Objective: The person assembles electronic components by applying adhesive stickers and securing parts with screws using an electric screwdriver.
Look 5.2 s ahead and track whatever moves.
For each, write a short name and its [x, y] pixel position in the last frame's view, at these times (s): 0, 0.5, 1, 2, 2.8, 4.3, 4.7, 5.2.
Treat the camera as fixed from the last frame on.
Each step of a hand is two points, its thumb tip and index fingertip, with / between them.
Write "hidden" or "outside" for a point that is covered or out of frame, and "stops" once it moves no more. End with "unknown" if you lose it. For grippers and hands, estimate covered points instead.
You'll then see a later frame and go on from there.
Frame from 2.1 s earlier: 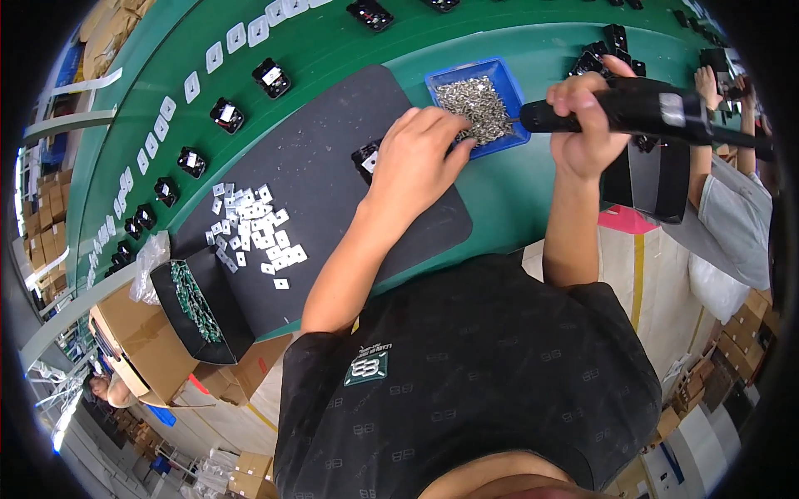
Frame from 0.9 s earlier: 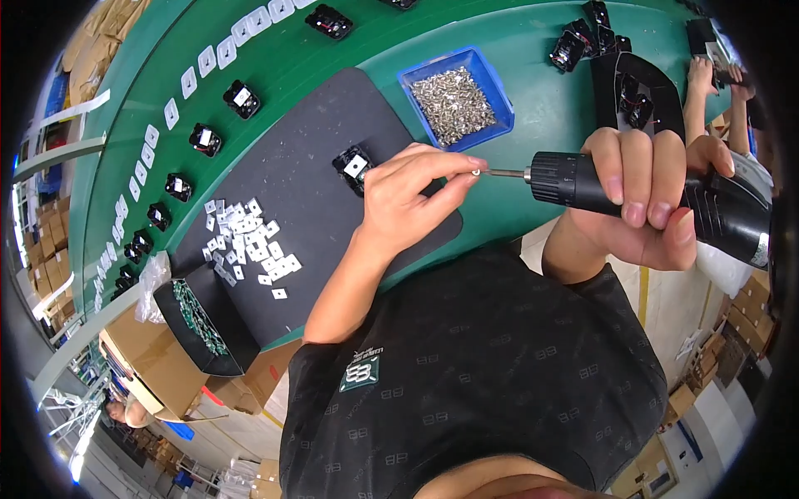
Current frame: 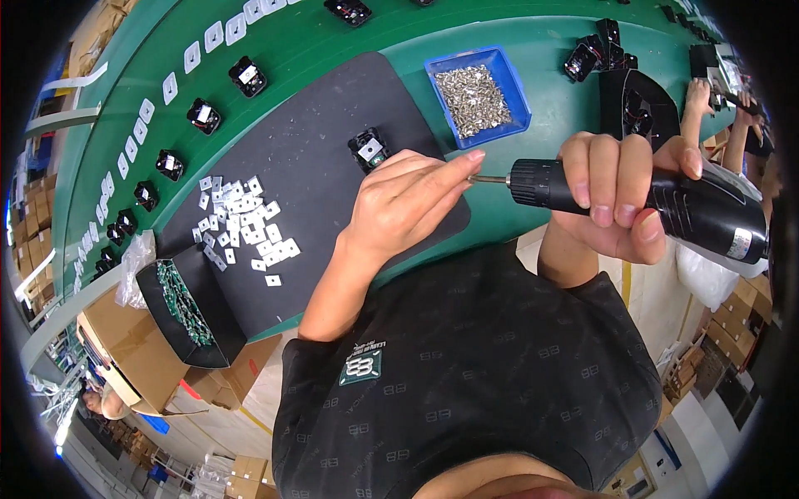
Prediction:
black electric screwdriver: [649, 200] [596, 151] [473, 105] [474, 90] [593, 82] [626, 123] stops
black plastic housing: [370, 150] [370, 150] [374, 156] [372, 150] hidden [259, 83] stops
black plastic housing: [348, 10] [348, 10] [348, 10] [348, 10] [327, 25] [377, 171] stops
small white square plate: hidden hidden hidden hidden hidden [294, 226] [348, 165] [368, 165]
small silver screw: [473, 178] [415, 163] hidden hidden hidden hidden hidden hidden
left hand: [458, 180]/[474, 154] [417, 193]/[378, 118] [398, 176]/[374, 124] [396, 169]/[374, 119] [334, 43]/[309, 9] [297, 228]/[288, 229] [345, 178]/[332, 177] [364, 173]/[355, 167]
right hand: [651, 235]/[708, 161] [596, 169]/[633, 82] [404, 120]/[427, 67] [393, 118]/[409, 55] [536, 60]/[567, 36] [607, 122]/[643, 64] [601, 117]/[635, 61] [598, 123]/[633, 66]

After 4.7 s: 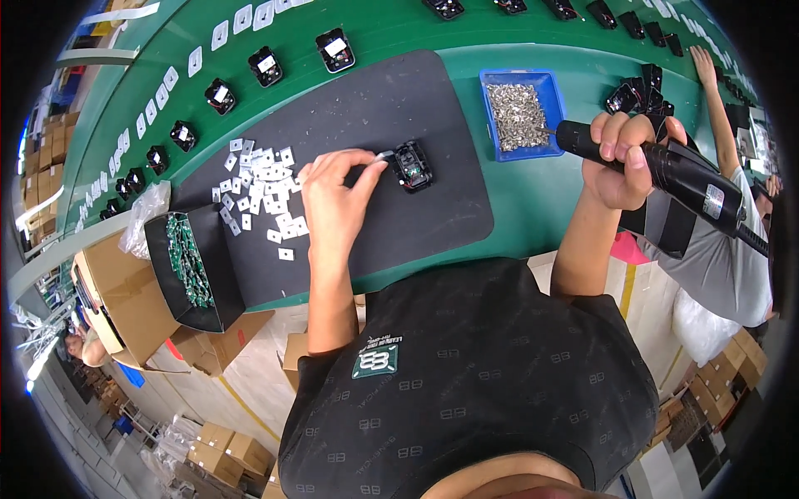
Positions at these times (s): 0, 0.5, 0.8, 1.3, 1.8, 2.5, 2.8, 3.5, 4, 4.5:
black electric screwdriver: [655, 166] [654, 171] [653, 182] [653, 230] [656, 245] [616, 198] [538, 144] [530, 139] [537, 135] [522, 135]
small white square plate: [385, 155] [404, 158] [407, 159] [405, 160] [405, 160] [405, 160] [415, 158] stops
small silver screw: hidden hidden hidden [485, 185] [494, 203] [454, 179] hidden hidden hidden hidden
left hand: [380, 167]/[367, 163] [398, 166]/[391, 158] [398, 164]/[391, 137] [489, 203]/[483, 176] [485, 211]/[482, 199] [414, 199]/[383, 128] [425, 188]/[412, 136] unknown
right hand: [635, 157]/[674, 112] [631, 162]/[672, 116] [624, 180]/[672, 127] [632, 263]/[704, 207] [652, 295]/[726, 240] [589, 215]/[643, 133] [464, 152]/[497, 87] [457, 144]/[487, 110] [467, 141]/[505, 66] [455, 146]/[479, 83]

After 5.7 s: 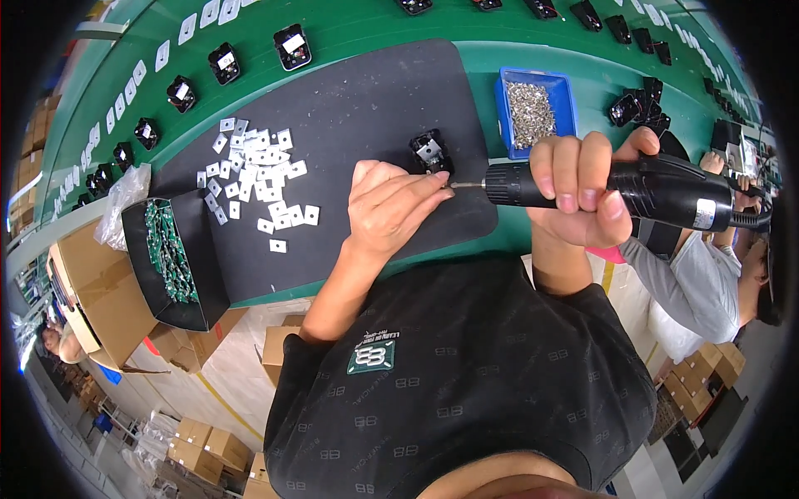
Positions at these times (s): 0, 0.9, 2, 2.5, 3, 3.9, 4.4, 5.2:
black electric screwdriver: [618, 188] [625, 204] [561, 146] [554, 149] [650, 185] [650, 144] [636, 132] [654, 158]
black plastic housing: [431, 152] [431, 152] [432, 157] [431, 153] [383, 71] [306, 32] stops
black plastic housing: [415, 4] [415, 4] [415, 4] [415, 4] [415, 4] [408, 124] [410, 162] [410, 162]
small white square plate: [429, 151] [429, 151] [429, 150] [427, 146] [387, 63] [346, 19] stops
left hand: [446, 196]/[441, 179] [465, 202]/[457, 189] [441, 186]/[423, 127] [441, 181]/[423, 124] [391, 97]/[363, 45] [405, 148]/[402, 85] [323, 230]/[305, 211] [345, 202]/[341, 193]
right hand: [613, 205]/[652, 121] [623, 239]/[687, 171] [492, 140]/[533, 94] [468, 145]/[507, 121] [621, 166]/[660, 117] [627, 112]/[657, 103] [643, 122]/[669, 102] [647, 143]/[677, 117]

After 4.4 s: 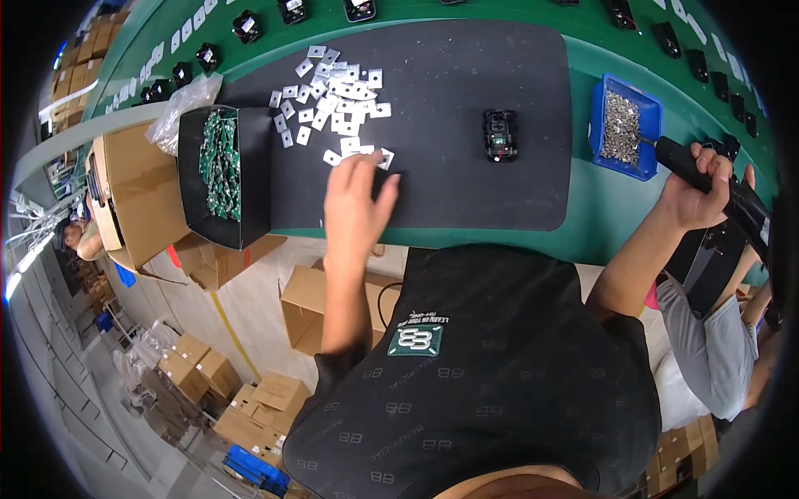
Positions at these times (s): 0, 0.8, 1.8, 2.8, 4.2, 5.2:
black electric screwdriver: [712, 182] [723, 212] [719, 250] [714, 263] [626, 160] [715, 172]
black plastic housing: [501, 135] [501, 135] [504, 134] [509, 115] [508, 131] hidden
small white square plate: hidden [435, 146] [527, 127] hidden [506, 124] hidden
small silver screw: hidden hidden [605, 173] [580, 185] hidden hidden
left hand: [392, 178]/[379, 153] [421, 157]/[420, 146] [494, 137]/[501, 101] [554, 206]/[562, 150] [507, 162]/[513, 105] outside
right hand: [720, 175]/[746, 166] [721, 194]/[750, 182] [724, 267]/[770, 233] [705, 285]/[764, 233] [547, 134]/[591, 105] [699, 132]/[728, 137]

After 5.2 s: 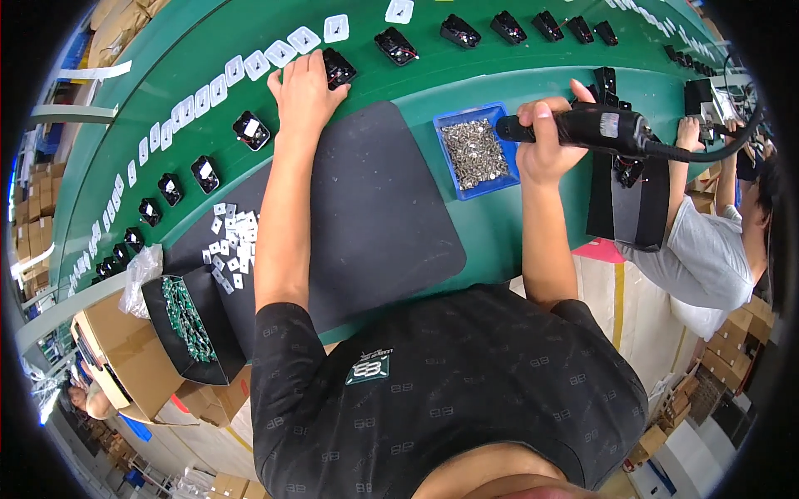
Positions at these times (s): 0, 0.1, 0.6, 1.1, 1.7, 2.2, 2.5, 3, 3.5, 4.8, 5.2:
black electric screwdriver: [577, 127] [571, 122] [601, 141] [599, 152] [599, 174] [600, 177] [604, 182] [604, 191] [608, 212] [601, 244] [563, 218]
black plastic housing: [336, 69] [340, 73] [384, 202] [385, 199] [385, 199] [385, 199] [389, 195] stops
small white square plate: hidden hidden hidden hidden [300, 249] [367, 208] [383, 195] [385, 190] stops
small silver screw: hidden hidden hidden hidden hidden hidden hidden hidden hidden [445, 229] [417, 211]
left hand: [341, 88]/[318, 54] [348, 92]/[323, 52] [401, 242]/[373, 182] [286, 249]/[275, 236] [306, 253]/[293, 251] [368, 219]/[360, 216] [381, 202]/[374, 195] [383, 189]/[369, 186] [393, 202]/[386, 170] [446, 226]/[456, 218] [399, 224]/[373, 165]
right hand: [541, 105]/[575, 82] [529, 101]/[563, 77] [585, 124]/[617, 94] [584, 138]/[612, 99] [584, 163]/[613, 118] [583, 168]/[607, 121] [578, 171]/[603, 126] [574, 180]/[601, 131] [590, 207]/[620, 147] [600, 260]/[645, 196] [543, 226]/[585, 156]

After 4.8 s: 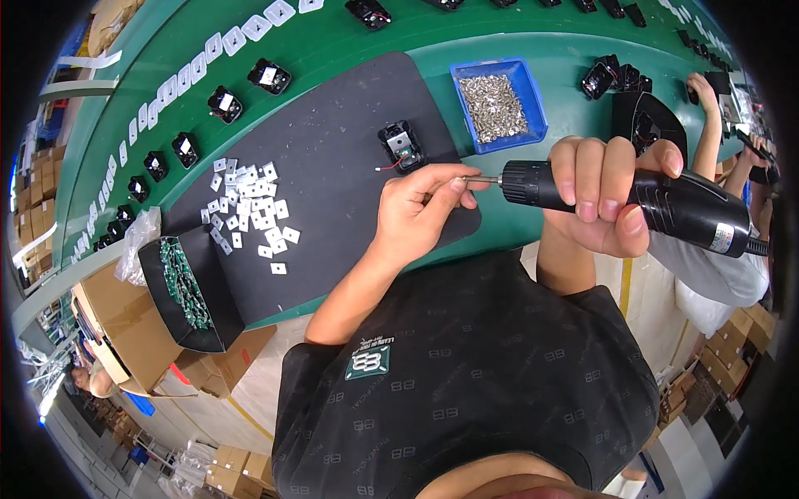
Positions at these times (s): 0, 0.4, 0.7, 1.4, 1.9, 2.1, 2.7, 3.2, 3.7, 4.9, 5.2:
black electric screwdriver: [637, 200] [597, 167] [519, 121] [506, 117] [523, 98] [626, 132] [605, 93] [614, 95] [626, 109] [637, 149] [648, 154]
black plastic housing: [401, 146] [401, 146] [404, 147] [402, 148] [400, 141] [349, 82] hidden hidden [280, 62] stops
black plastic housing: [368, 14] [368, 14] [368, 14] [368, 14] [368, 14] [368, 14] [359, 17] [356, 21] [338, 78] [393, 142] [393, 142]
small white square plate: [399, 142] [399, 142] [402, 141] [403, 143] [399, 136] [344, 78] hidden hidden [277, 62] stops
small white square plate: hidden hidden hidden hidden hidden hidden hidden hidden hidden [279, 167] [349, 159]
small silver screw: [464, 178] [435, 155] hidden hidden hidden hidden hidden hidden hidden hidden hidden
left hand: [462, 180]/[474, 172] [411, 180]/[383, 115] [417, 176]/[401, 116] [419, 172]/[409, 117] [413, 164]/[401, 110] [366, 103]/[338, 56] [362, 38]/[333, 2] [376, 31]/[346, 15] [354, 88]/[346, 55] [280, 175]/[276, 170] [344, 169]/[337, 164]
right hand: [636, 218]/[681, 152] [576, 174]/[619, 103] [447, 126]/[480, 73] [433, 125]/[463, 93] [456, 116]/[486, 45] [596, 132]/[621, 54] [552, 68]/[587, 54] [568, 71]/[604, 56] [589, 81]/[625, 62] [633, 136]/[656, 99] [644, 150]/[667, 109]

